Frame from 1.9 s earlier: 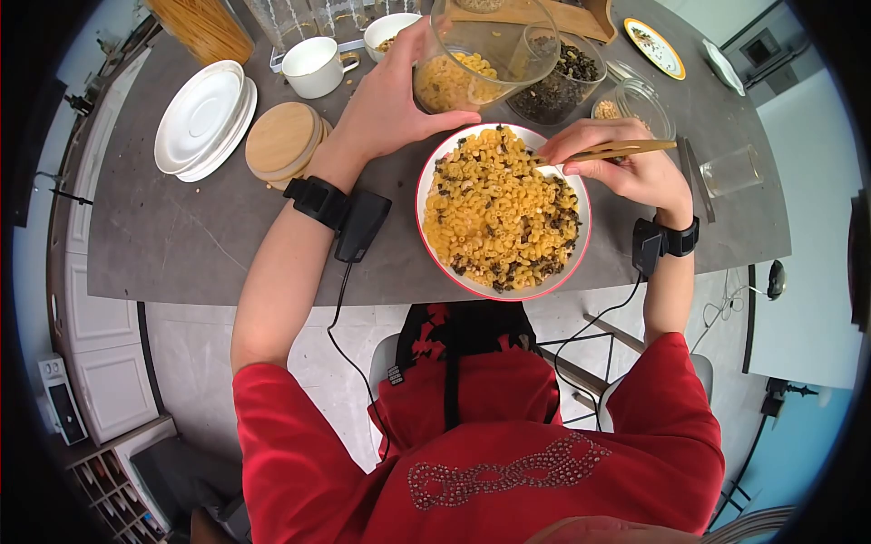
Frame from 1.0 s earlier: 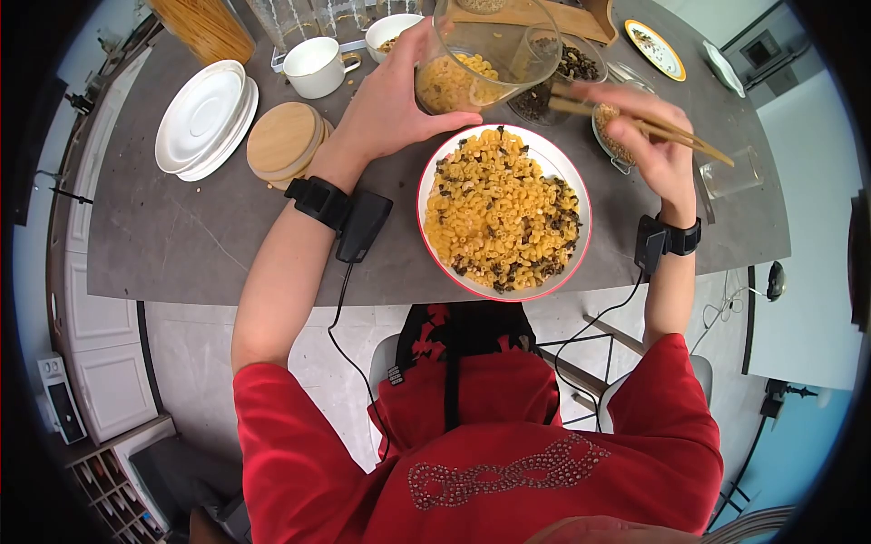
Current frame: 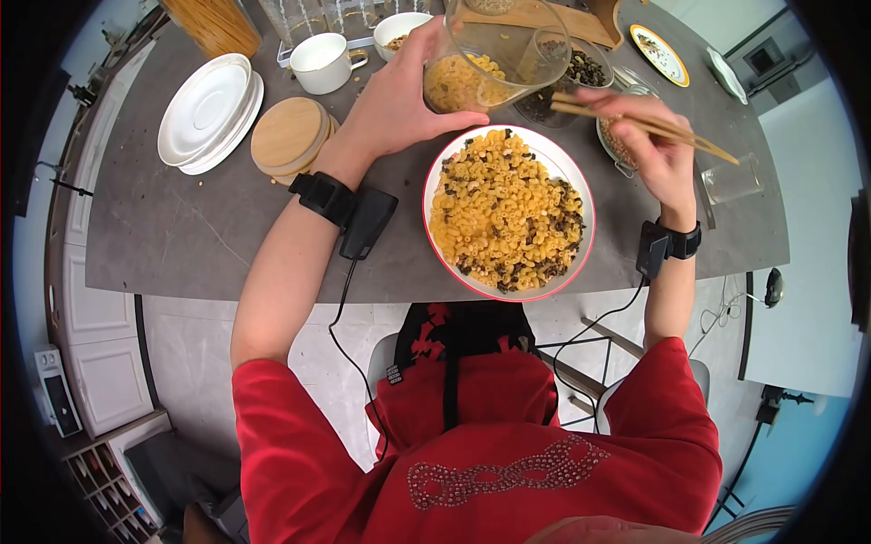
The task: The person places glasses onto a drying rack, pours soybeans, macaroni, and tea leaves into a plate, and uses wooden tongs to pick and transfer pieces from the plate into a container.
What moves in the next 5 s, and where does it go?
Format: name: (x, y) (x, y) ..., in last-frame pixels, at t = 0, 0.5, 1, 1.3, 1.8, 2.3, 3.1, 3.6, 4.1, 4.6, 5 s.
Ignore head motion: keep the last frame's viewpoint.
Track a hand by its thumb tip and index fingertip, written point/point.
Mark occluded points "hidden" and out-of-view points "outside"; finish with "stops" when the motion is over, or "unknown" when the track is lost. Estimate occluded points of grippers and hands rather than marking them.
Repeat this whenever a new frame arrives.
wooden tongs: (645, 124) (646, 120) (541, 173) (540, 163) (536, 162) (540, 159) (546, 158) (536, 179) (556, 165) (544, 201) (571, 182)
right hand: (602, 131)/(588, 114) (602, 113)/(607, 77) (515, 191)/(502, 160) (508, 186)/(499, 151) (503, 183)/(493, 159) (508, 183)/(498, 159) (512, 183)/(505, 158) (507, 202)/(497, 177) (519, 188)/(514, 165) (525, 257)/(505, 225) (557, 212)/(541, 199)

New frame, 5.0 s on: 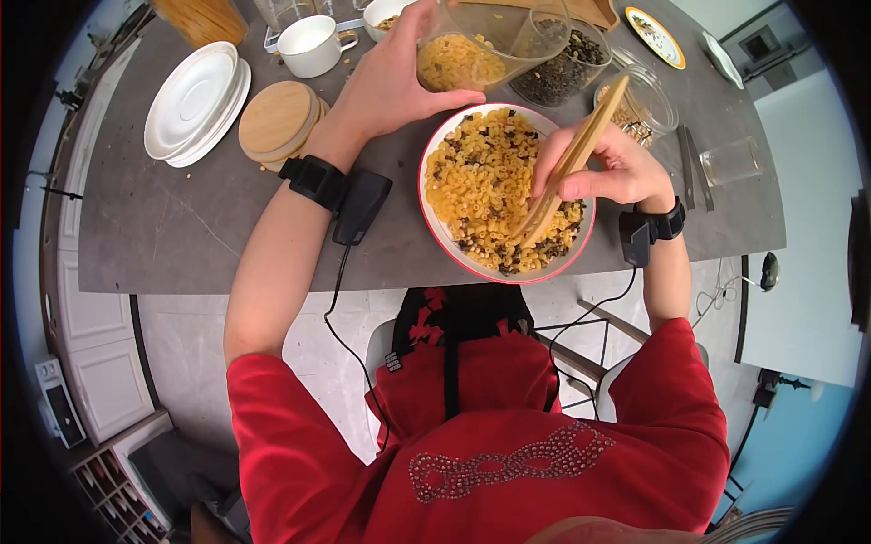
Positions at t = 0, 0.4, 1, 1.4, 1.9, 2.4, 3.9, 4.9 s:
wooden tongs: (573, 159) (578, 157) (571, 184) (565, 176) (667, 68) (587, 181) (582, 176) (584, 188)
right hand: (559, 190)/(541, 177) (552, 195)/(536, 178) (554, 238)/(530, 218) (545, 219)/(529, 204) (658, 61)/(639, 37) (566, 218)/(546, 206) (564, 214)/(543, 198) (562, 235)/(547, 211)

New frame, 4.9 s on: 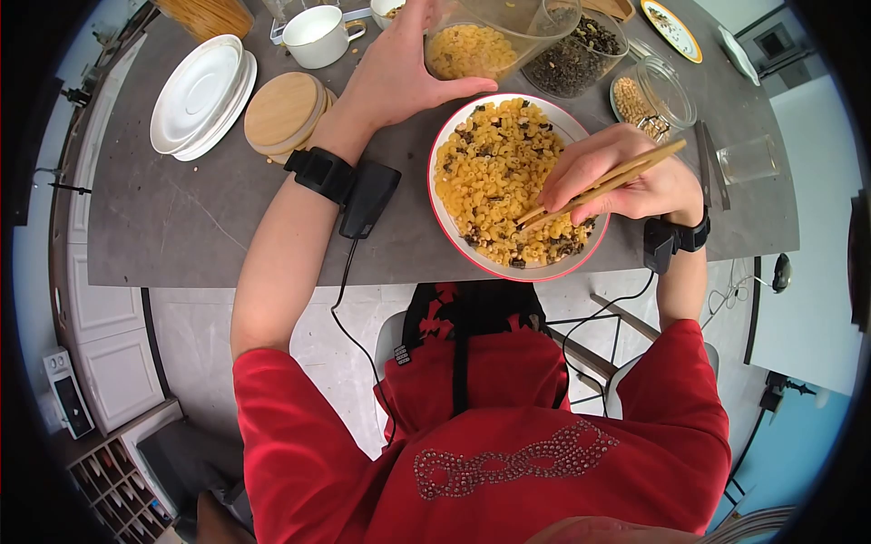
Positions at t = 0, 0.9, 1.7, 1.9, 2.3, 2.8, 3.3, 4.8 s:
wooden tongs: (602, 184) (612, 175) (604, 167) (610, 153) (607, 163) (601, 112) (556, 138) (561, 125)
right hand: (578, 233)/(562, 207) (587, 216)/(573, 199) (573, 211)/(564, 192) (583, 191)/(573, 170) (575, 199)/(566, 181) (562, 122)/(552, 105) (523, 162)/(512, 134) (526, 148)/(512, 125)

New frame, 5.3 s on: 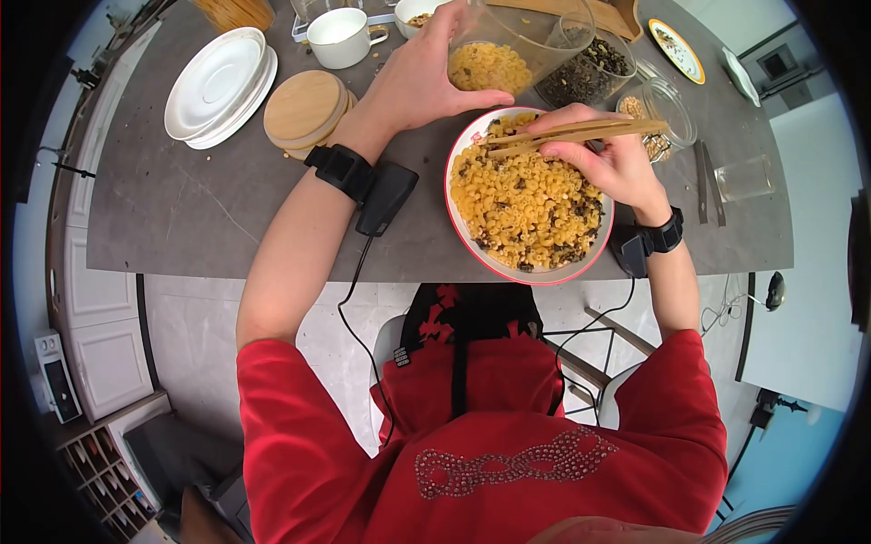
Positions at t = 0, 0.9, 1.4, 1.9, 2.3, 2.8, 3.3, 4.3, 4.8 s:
wooden tongs: (577, 133) (613, 128) (576, 140) (591, 124) (685, 84) (625, 121) (615, 125) (626, 124) (635, 126)
right hand: (545, 148)/(533, 129) (584, 130)/(577, 108) (542, 155)/(531, 137) (559, 138)/(549, 120) (667, 68)/(664, 62) (596, 126)/(589, 111) (581, 137)/(574, 121) (593, 129)/(588, 117) (598, 134)/(591, 124)

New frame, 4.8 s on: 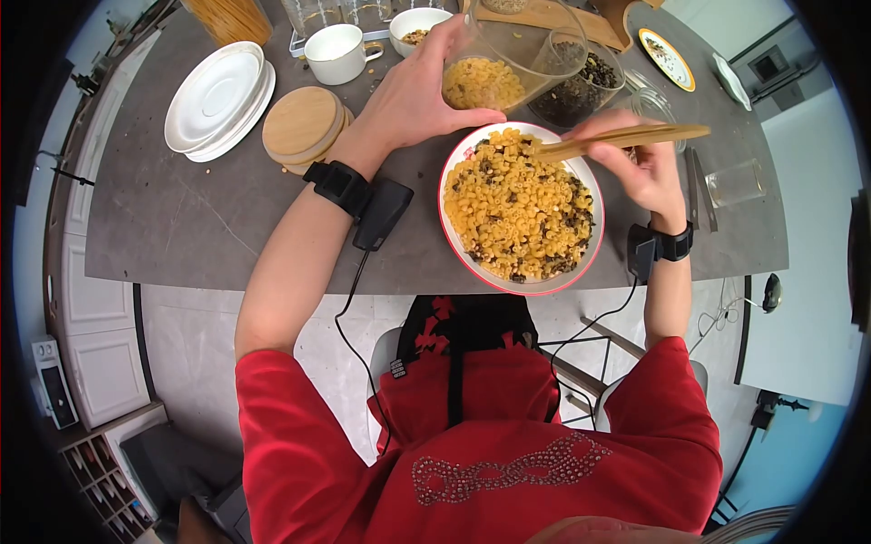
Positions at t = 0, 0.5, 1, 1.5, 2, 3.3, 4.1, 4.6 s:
wooden tongs: (622, 137) (649, 120) (611, 137) (592, 155) (616, 139) (655, 130) (604, 153) (657, 135)
right hand: (586, 147)/(579, 137) (643, 129)/(624, 88) (578, 144)/(575, 130) (558, 168)/(549, 150) (577, 153)/(566, 138) (664, 146)/(637, 107) (569, 173)/(557, 160) (660, 143)/(640, 114)

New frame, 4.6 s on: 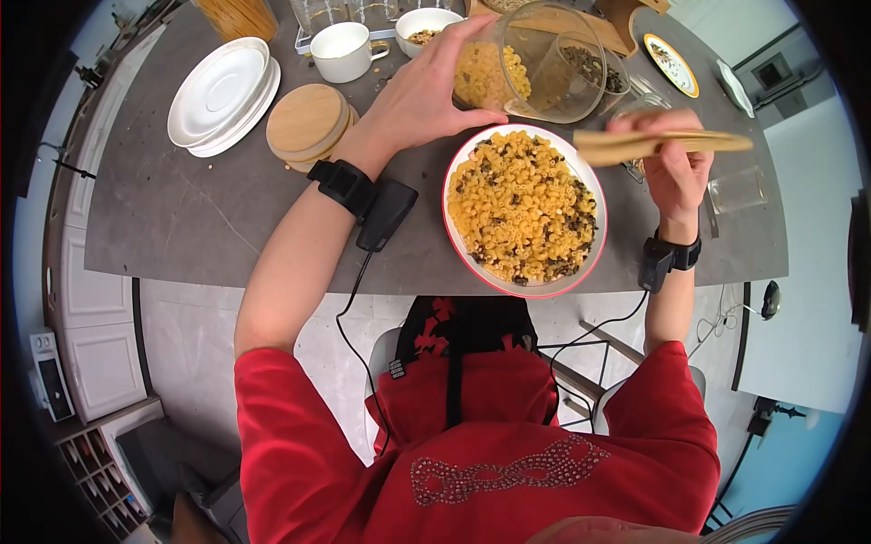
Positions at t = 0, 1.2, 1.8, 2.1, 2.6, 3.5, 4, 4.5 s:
wooden tongs: (663, 141) (654, 124) (611, 134) (608, 136) (600, 177) (630, 139) (584, 158) (575, 166)
right hand: (665, 149)/(646, 120) (658, 134)/(634, 95) (577, 137)/(575, 125) (573, 141)/(572, 131) (572, 199)/(561, 184) (585, 144)/(593, 126) (553, 171)/(551, 143) (545, 178)/(541, 149)

